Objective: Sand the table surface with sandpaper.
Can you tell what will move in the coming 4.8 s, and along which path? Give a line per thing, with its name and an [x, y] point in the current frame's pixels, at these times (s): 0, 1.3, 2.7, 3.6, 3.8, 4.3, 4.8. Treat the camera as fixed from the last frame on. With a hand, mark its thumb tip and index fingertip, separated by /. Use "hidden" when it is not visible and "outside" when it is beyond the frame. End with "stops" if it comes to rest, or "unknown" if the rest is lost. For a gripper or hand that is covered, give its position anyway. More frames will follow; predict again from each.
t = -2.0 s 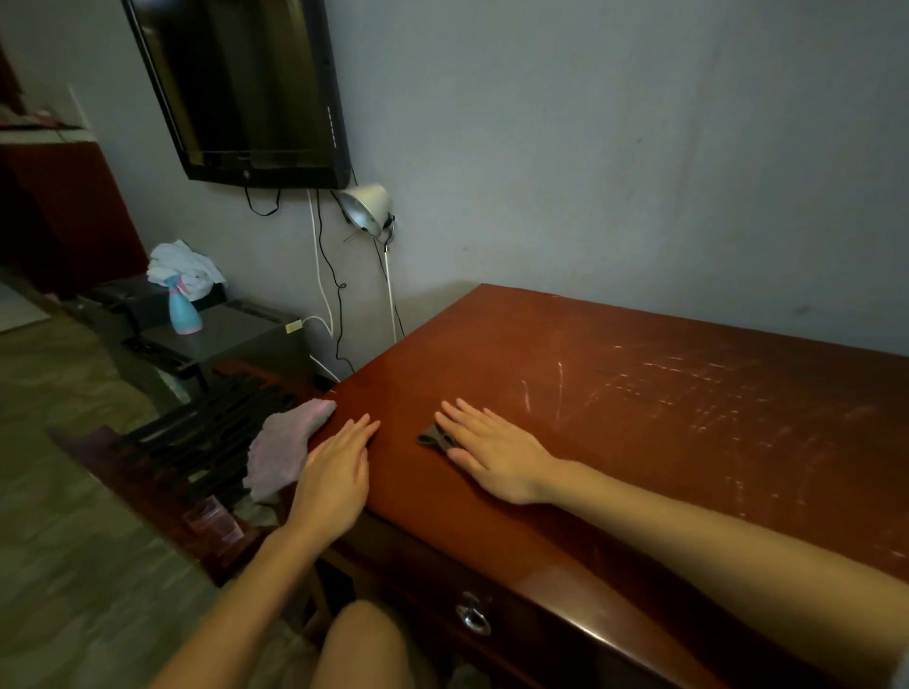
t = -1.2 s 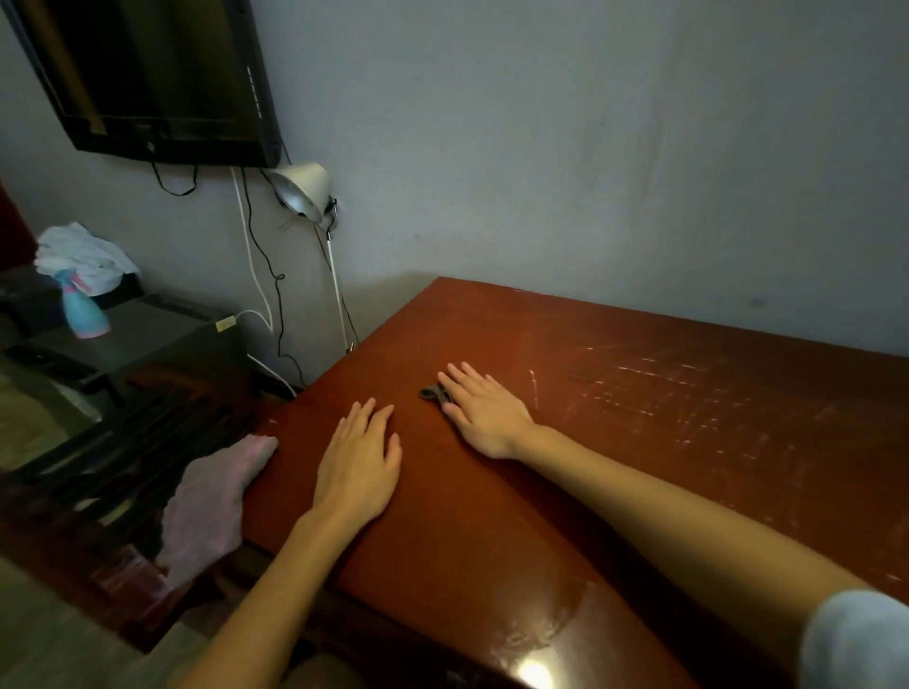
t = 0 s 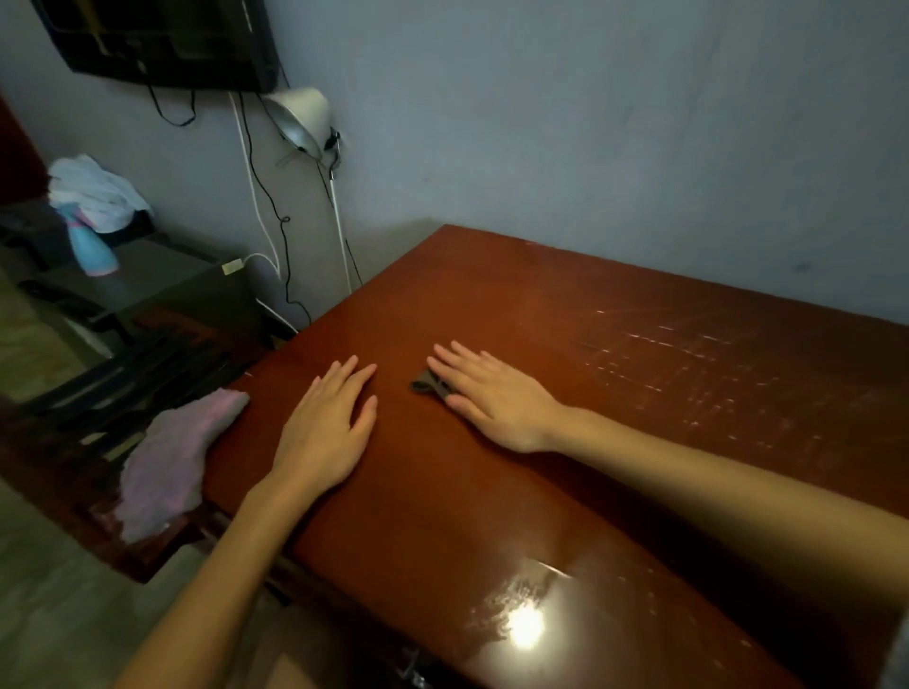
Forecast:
folded dark gray sandpaper: [432, 385] [579, 356] [460, 318] [494, 271] [501, 298] [579, 256] [542, 286]
left hand: [376, 389]/[374, 352] [427, 355]/[417, 322] [429, 353]/[419, 319] [452, 308]/[438, 279] stops
right hand: [447, 393]/[430, 353] [583, 361]/[588, 331] [467, 323]/[469, 295] [497, 274]/[506, 254] [510, 301]/[508, 276] [580, 258]/[597, 247] [548, 288]/[552, 266]

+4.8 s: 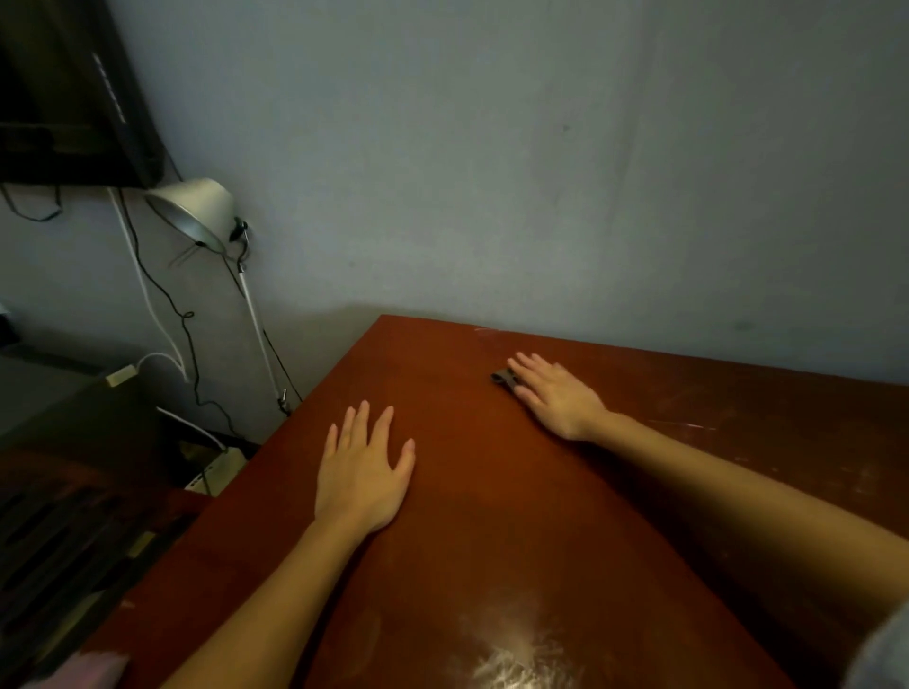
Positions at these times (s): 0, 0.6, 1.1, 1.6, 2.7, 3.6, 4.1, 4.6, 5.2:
folded dark gray sandpaper: [506, 379] [453, 321] [471, 363] [509, 329] [470, 332] [373, 339] [455, 357] [537, 342] [590, 370]
left hand: [411, 431]/[388, 393] [412, 430]/[387, 391] [413, 431]/[389, 393] [412, 427]/[386, 389] [412, 427]/[388, 390] [282, 433]/[271, 439] [288, 437]/[271, 407] [288, 436]/[277, 412] [446, 427]/[440, 381]
right hand: [514, 383]/[511, 355] [451, 329]/[464, 312] [477, 368]/[473, 342] [510, 334]/[523, 315] [476, 335]/[481, 318] [365, 348]/[394, 323] [459, 363]/[463, 339] [535, 349]/[548, 330] [597, 377]/[597, 353]

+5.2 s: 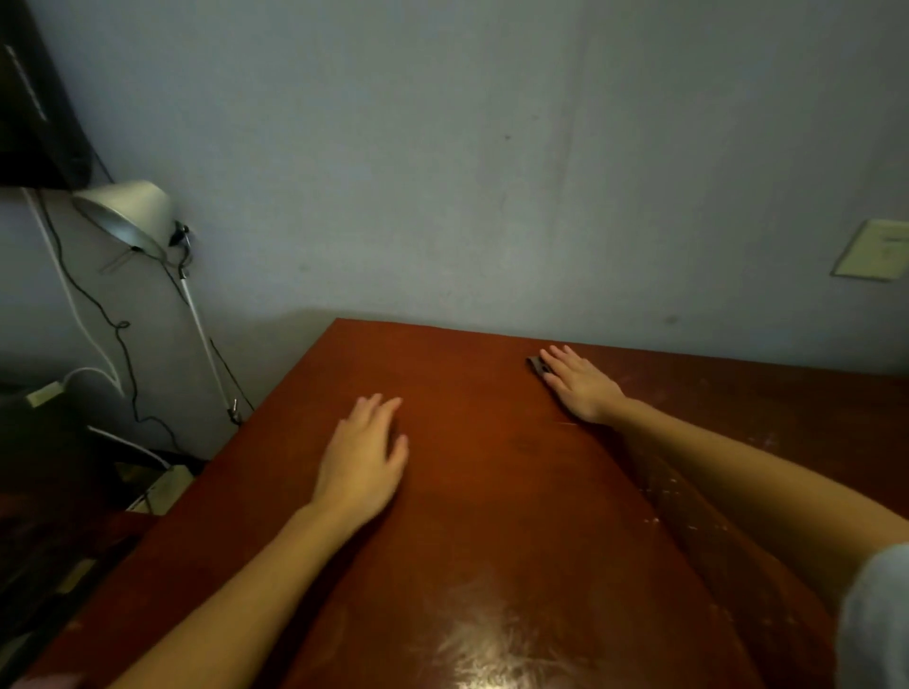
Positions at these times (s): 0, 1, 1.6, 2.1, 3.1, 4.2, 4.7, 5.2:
folded dark gray sandpaper: [538, 365] [518, 384] [467, 410] [514, 385] [544, 390] [565, 417] [517, 393] [564, 358]
left hand: [404, 425]/[397, 382] [444, 435]/[426, 398] stops
right hand: [545, 372]/[544, 349] [527, 393]/[520, 364] [462, 425]/[465, 381] [506, 395]/[516, 363] [542, 396]/[549, 367] [567, 429]/[565, 388] [514, 402]/[519, 369] [545, 362]/[576, 340]

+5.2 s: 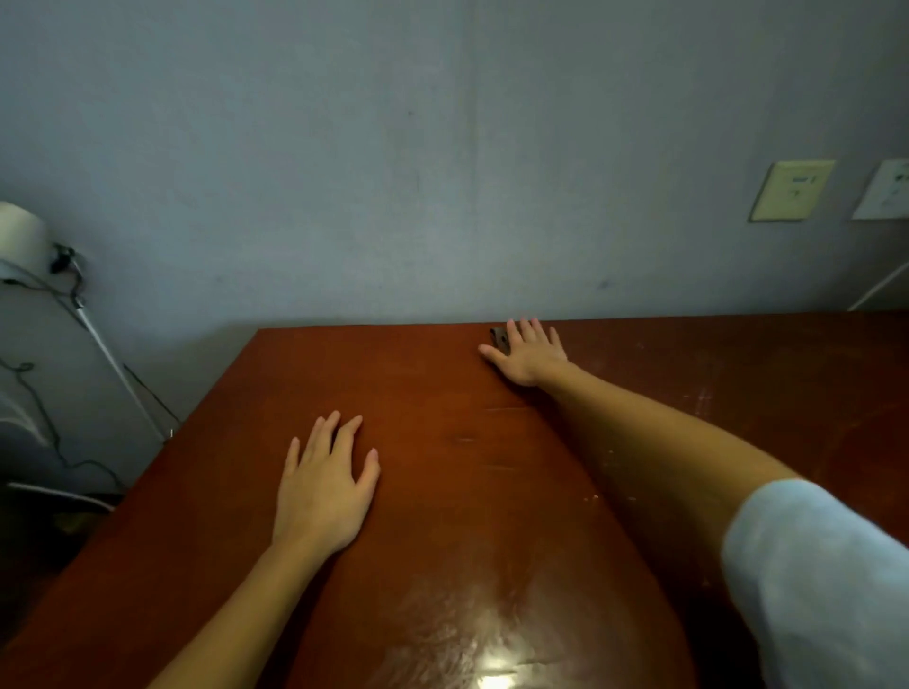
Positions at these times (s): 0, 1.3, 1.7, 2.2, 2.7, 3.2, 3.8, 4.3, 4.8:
folded dark gray sandpaper: [501, 340] [522, 346] [462, 388] [483, 365] [499, 367] [526, 411] [470, 481] [445, 431] [526, 458]
left hand: [375, 440]/[356, 404] [376, 441]/[356, 405] [378, 440]/[358, 407] [377, 441]/[357, 408] [376, 441]/[356, 407] [369, 451]/[372, 409] [406, 528]/[387, 464] [407, 547]/[392, 486] [407, 548]/[392, 489]
right hand: [481, 347]/[512, 319] [508, 353]/[528, 325] [449, 406]/[463, 362] [458, 378]/[488, 341] [479, 378]/[504, 343] [510, 430]/[520, 377] [458, 511]/[462, 436] [442, 442]/[452, 398] [535, 469]/[524, 421]

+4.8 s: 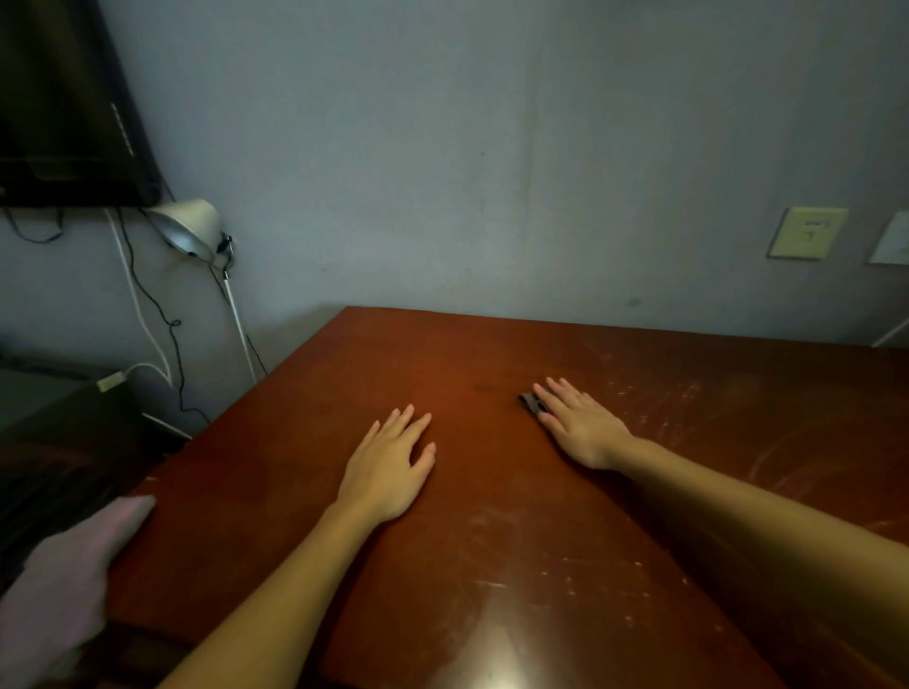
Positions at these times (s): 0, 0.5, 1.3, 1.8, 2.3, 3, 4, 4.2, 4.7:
folded dark gray sandpaper: [533, 405] [453, 400] [474, 376] [548, 403] [445, 446] [451, 445] [384, 623] [436, 631] [372, 592]
left hand: [434, 436]/[430, 403] [435, 437]/[432, 404] [435, 437]/[430, 404] [408, 458]/[413, 413] [376, 495]/[369, 449] [374, 499]/[366, 454] [367, 519]/[362, 473] stops
right hand: [537, 409]/[536, 380] [459, 405]/[453, 379] [476, 380]/[474, 359] [555, 410]/[544, 383] [452, 457]/[441, 419] [450, 461]/[452, 418] [372, 676]/[365, 560] [453, 662]/[418, 577] [372, 624]/[371, 534]

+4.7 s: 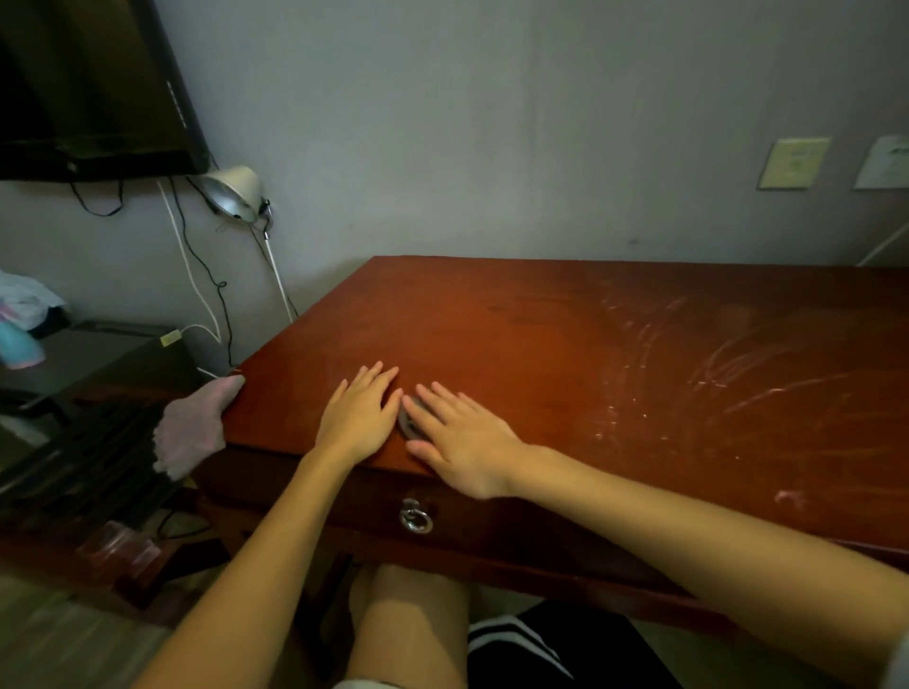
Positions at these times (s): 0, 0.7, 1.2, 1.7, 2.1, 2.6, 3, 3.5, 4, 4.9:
folded dark gray sandpaper: [409, 423] [466, 409] [537, 419] [399, 418] [575, 446] [490, 447] [607, 440] [510, 434] [582, 377] [609, 350]
left hand: [397, 387]/[395, 362] [399, 386]/[393, 362] [396, 387]/[391, 363] [380, 388]/[392, 364] [378, 386]/[391, 360] [457, 385]/[461, 360] stops
right hand: [410, 439]/[406, 389] [463, 421]/[467, 377] [540, 425]/[540, 382] [403, 431]/[415, 404] [588, 460]/[584, 431] [506, 464]/[496, 423] [624, 440]/[607, 396] [519, 444]/[510, 398] [578, 382]/[590, 350] [608, 350]/[623, 330]

